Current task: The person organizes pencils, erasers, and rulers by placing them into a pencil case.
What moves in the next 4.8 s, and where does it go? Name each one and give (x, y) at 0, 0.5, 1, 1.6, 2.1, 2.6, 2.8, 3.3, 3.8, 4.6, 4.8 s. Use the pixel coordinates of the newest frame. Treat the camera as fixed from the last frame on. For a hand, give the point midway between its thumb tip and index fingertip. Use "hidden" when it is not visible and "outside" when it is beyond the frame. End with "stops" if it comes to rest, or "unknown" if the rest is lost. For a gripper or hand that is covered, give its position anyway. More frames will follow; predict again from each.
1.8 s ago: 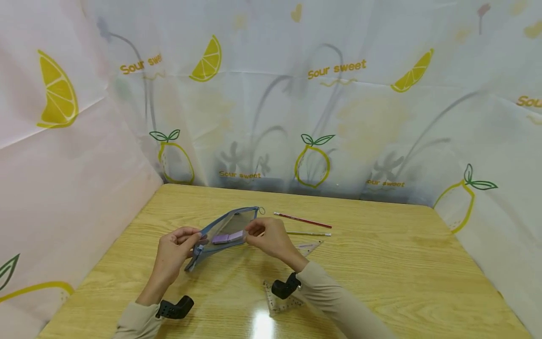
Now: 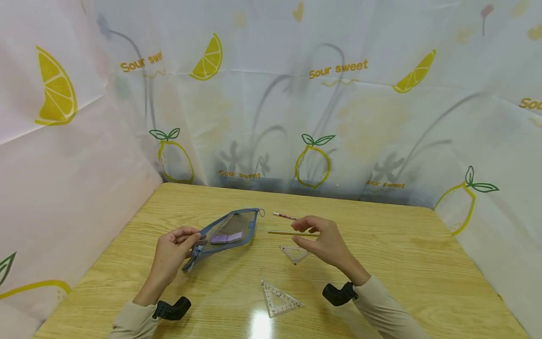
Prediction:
right hand: (287, 234) (292, 239) (296, 243) (295, 249) (291, 253) stops

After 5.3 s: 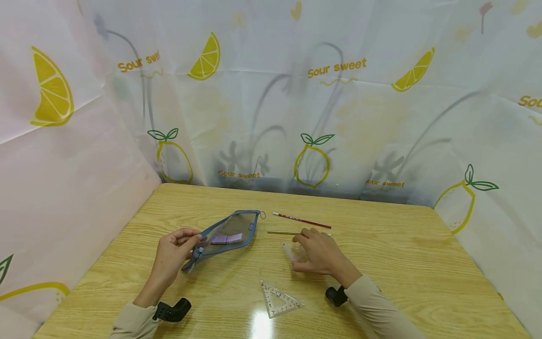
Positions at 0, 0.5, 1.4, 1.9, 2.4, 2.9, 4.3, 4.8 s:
narrow clear triangle ruler: (293, 251) (291, 248) (279, 246) (268, 245) (260, 241) (254, 237) (236, 235) (232, 235)
right hand: (288, 253) (284, 249) (272, 247) (261, 247) (253, 244) (248, 239) (229, 238) (227, 240)

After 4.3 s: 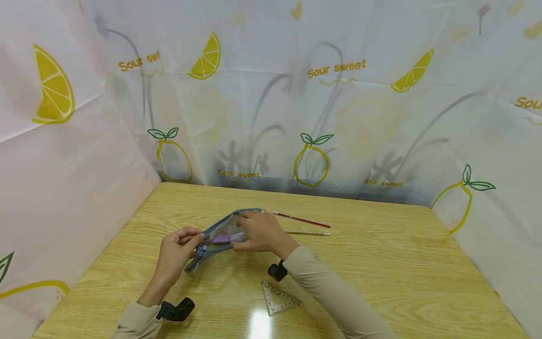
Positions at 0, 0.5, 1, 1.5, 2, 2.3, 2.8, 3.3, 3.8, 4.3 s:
narrow clear triangle ruler: (236, 234) (233, 233) (228, 235) (225, 237) (223, 237) (223, 237) (225, 238) (227, 238) hidden hidden
right hand: (230, 237) (227, 239) (223, 241) (219, 242) (219, 244) (219, 243) (223, 238) (224, 234) (228, 231) (235, 229)

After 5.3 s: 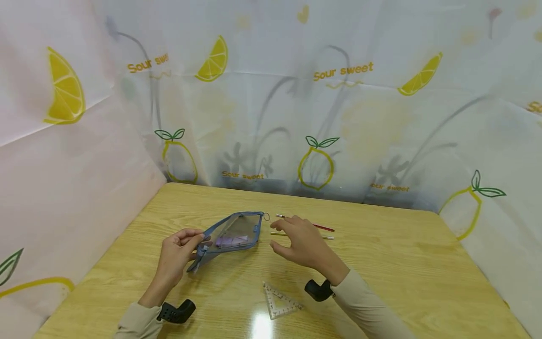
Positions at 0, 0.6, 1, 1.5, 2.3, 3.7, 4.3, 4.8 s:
wide clear triangle ruler: (280, 302) (280, 302) (280, 302) (280, 302) (275, 300) (275, 293) stops
right hand: (265, 237) (276, 252) (276, 264) (278, 279) (274, 296) (272, 302) (277, 300) (278, 300)

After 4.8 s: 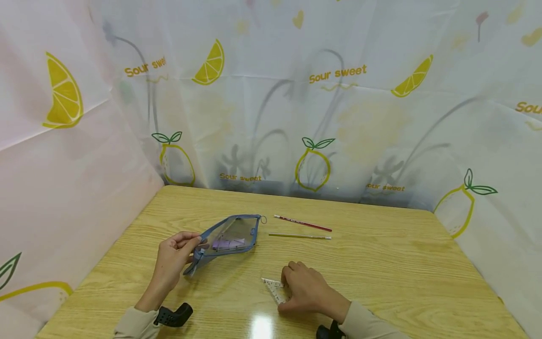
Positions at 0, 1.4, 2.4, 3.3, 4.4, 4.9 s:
wide clear triangle ruler: (276, 290) (276, 286) (277, 269) (276, 261) (274, 254) (274, 251)
right hand: (277, 299) (277, 291) (277, 274) (273, 267) (271, 260) (270, 255)

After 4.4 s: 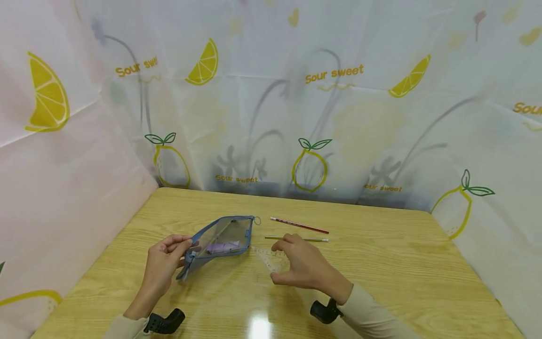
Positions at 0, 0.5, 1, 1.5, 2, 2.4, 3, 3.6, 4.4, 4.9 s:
wide clear triangle ruler: (269, 259) (269, 255) (268, 254) (266, 251) (261, 248) (256, 246) (248, 243) (239, 239) (226, 239) (223, 241)
right hand: (267, 265) (265, 260) (264, 258) (262, 256) (258, 252) (252, 250) (246, 249) (238, 244) (228, 246) (221, 249)

